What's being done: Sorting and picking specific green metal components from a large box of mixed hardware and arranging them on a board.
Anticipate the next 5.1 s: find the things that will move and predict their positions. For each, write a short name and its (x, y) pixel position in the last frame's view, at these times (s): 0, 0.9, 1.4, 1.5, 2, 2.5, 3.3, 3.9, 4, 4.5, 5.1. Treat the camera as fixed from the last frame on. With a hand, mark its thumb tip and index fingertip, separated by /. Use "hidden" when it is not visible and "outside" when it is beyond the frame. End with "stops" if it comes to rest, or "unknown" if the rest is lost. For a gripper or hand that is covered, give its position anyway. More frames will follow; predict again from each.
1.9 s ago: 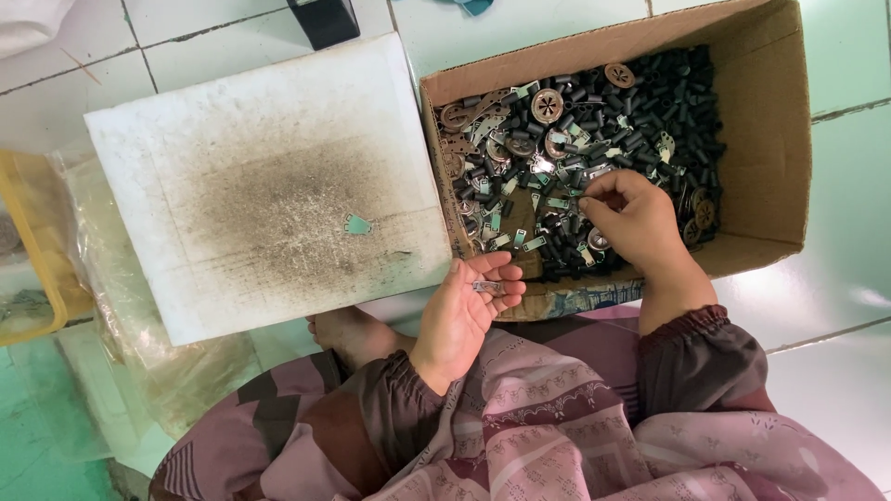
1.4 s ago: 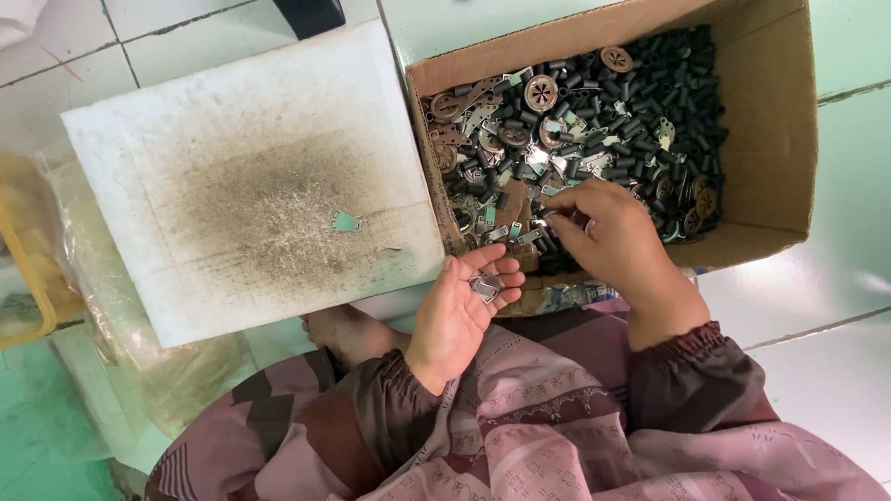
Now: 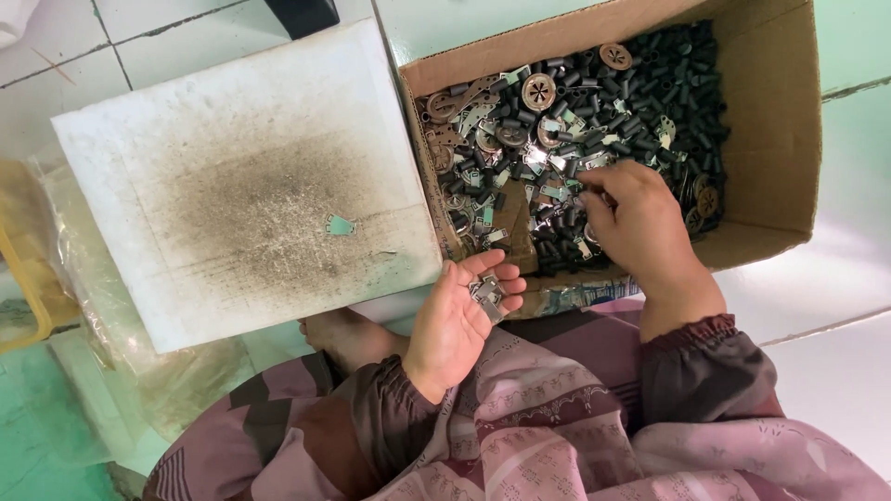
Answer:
right hand: (588, 196)/(582, 177) (543, 213)/(550, 199) (569, 189)/(555, 183) (553, 204)/(544, 200) (542, 207)/(547, 198) (493, 284)/(492, 283) (565, 212)/(558, 183) (564, 197)/(568, 180) (566, 199)/(568, 182) (564, 193)/(561, 186) (514, 283)/(506, 262)

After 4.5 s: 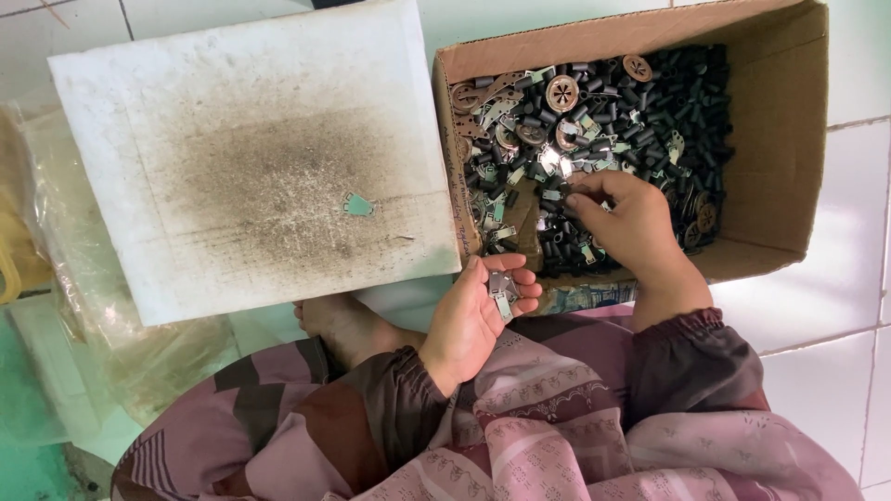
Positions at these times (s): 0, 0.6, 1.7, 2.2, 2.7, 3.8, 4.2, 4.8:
bunch of small green metal tags: (503, 292) (500, 291) (501, 290) (501, 291) (501, 290) (502, 293) (511, 298) (305, 210)
left hand: (473, 258)/(520, 259) (470, 256)/(516, 252) (469, 254)/(517, 255) (471, 254)/(517, 256) (469, 255)/(515, 255) (470, 257)/(516, 258) (481, 264)/(526, 266) (224, 219)/(267, 178)
right hand: (576, 195)/(574, 188) (530, 277)/(525, 255) (616, 187)/(607, 170) (550, 199)/(555, 179) (589, 179)/(588, 164) (571, 209)/(574, 190) (579, 201)/(580, 193) (370, 217)/(363, 207)

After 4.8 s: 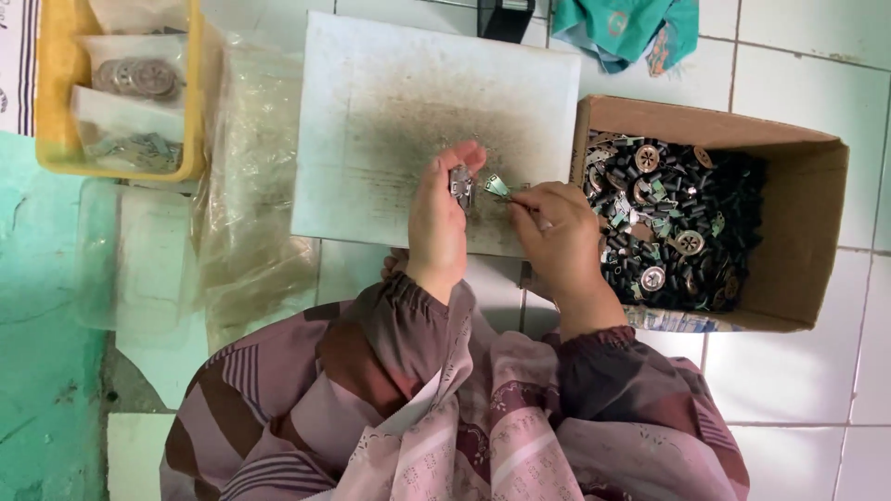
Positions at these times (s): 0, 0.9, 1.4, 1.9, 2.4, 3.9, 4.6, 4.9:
bunch of small green metal tags: (461, 185) (487, 189) stops
left hand: (433, 166)/(469, 147) (567, 224)/(604, 209) (619, 262)/(635, 257) (600, 252)/(608, 240) (594, 245)/(608, 235) (597, 247)/(614, 239) (582, 253)/(609, 250) (584, 250)/(610, 246)
right hand: (515, 203)/(517, 193) (676, 249)/(673, 234) (641, 227)/(641, 209) (618, 231)/(627, 208) (619, 228)/(625, 216) (656, 224)/(654, 219) (622, 247)/(626, 227) (623, 247)/(624, 240)

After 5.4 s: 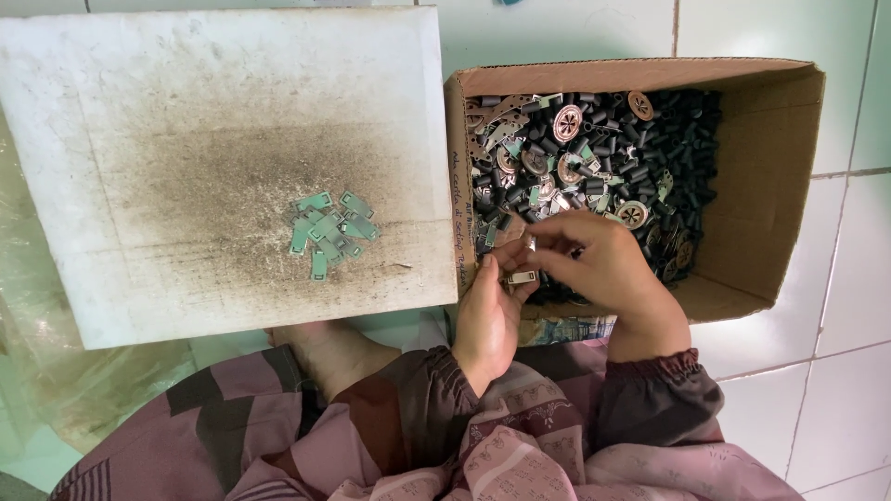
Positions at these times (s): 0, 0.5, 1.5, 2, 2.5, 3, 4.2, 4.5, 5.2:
bunch of small green and silver metal tags: (519, 278) (520, 280) (513, 284) (512, 286) (512, 285) (511, 285) (521, 299) (519, 299) (509, 284)
left hand: (488, 255)/(520, 237) (484, 256)/(520, 243) (499, 260)/(526, 254) (498, 260)/(525, 253) (497, 260)/(525, 252) (492, 259)/(522, 248) (521, 268)/(529, 257) (520, 267)/(528, 257) (493, 261)/(521, 246)
right hand: (530, 256)/(528, 228) (545, 209)/(537, 194) (552, 221)/(567, 195) (562, 206)/(562, 193) (564, 208)/(566, 203) (554, 257)/(543, 233) (551, 212)/(565, 201) (550, 212)/(560, 202) (542, 271)/(532, 252)

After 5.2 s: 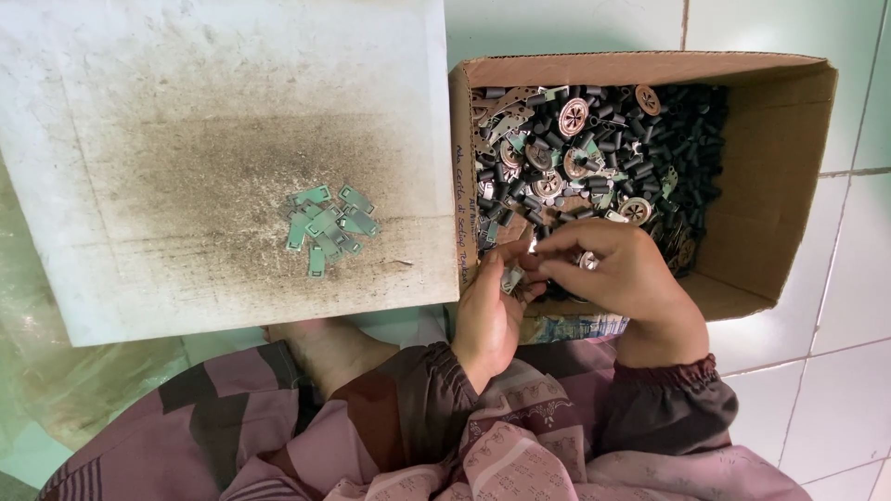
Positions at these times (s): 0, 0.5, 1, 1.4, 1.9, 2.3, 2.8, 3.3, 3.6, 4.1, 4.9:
bunch of small green and silver metal tags: (511, 280) (511, 280) (510, 282) (522, 294) (513, 287) (512, 276) (518, 283) (358, 272) (341, 312) (379, 292) (320, 214)
left hand: (495, 256)/(524, 242) (494, 254)/(525, 256) (499, 257)/(522, 263) (512, 266)/(536, 273) (501, 265)/(525, 270) (495, 264)/(521, 257) (499, 276)/(531, 276) (290, 298)/(349, 282) (283, 331)/(333, 325) (329, 310)/(361, 304) (160, 257)/(230, 194)
right hand: (546, 268)/(537, 249) (563, 211)/(552, 214) (521, 234)/(523, 192) (519, 228)/(521, 211) (514, 219)/(513, 211) (551, 232)/(548, 220) (612, 223)/(613, 205) (574, 217)/(583, 185) (493, 231)/(495, 210) (503, 215)/(512, 209) (351, 249)/(336, 239)

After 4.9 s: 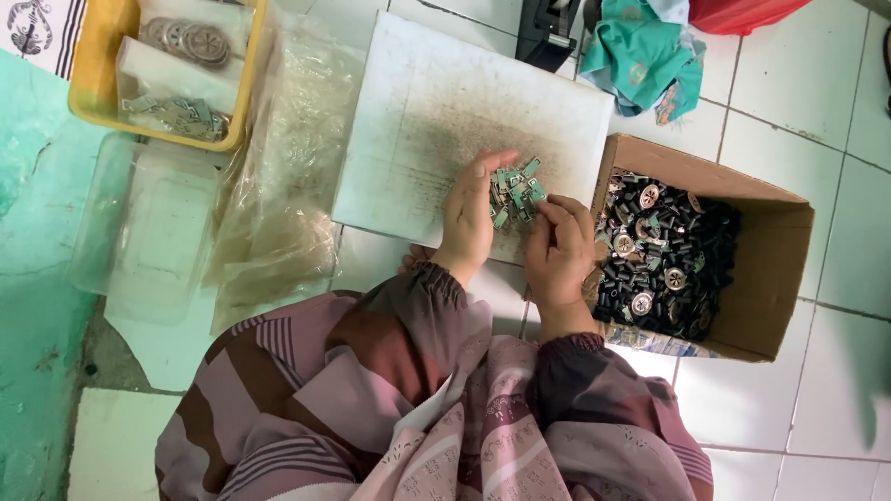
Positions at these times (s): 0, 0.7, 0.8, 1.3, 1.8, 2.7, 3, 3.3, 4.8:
left hand: (476, 167)/(513, 150) (363, 243)/(402, 220) (353, 258)/(389, 240) (474, 260)/(472, 238) (478, 257)/(479, 239) (530, 313)/(559, 282) (530, 345)/(551, 306) (358, 275)/(354, 232) (391, 375)/(389, 367)
right hand: (543, 213)/(541, 202) (443, 331)/(440, 328) (467, 292)/(466, 286) (500, 196)/(491, 179) (500, 196)/(502, 183) (583, 277)/(591, 271) (597, 286)/(611, 277) (466, 301)/(458, 295) (476, 365)/(495, 328)

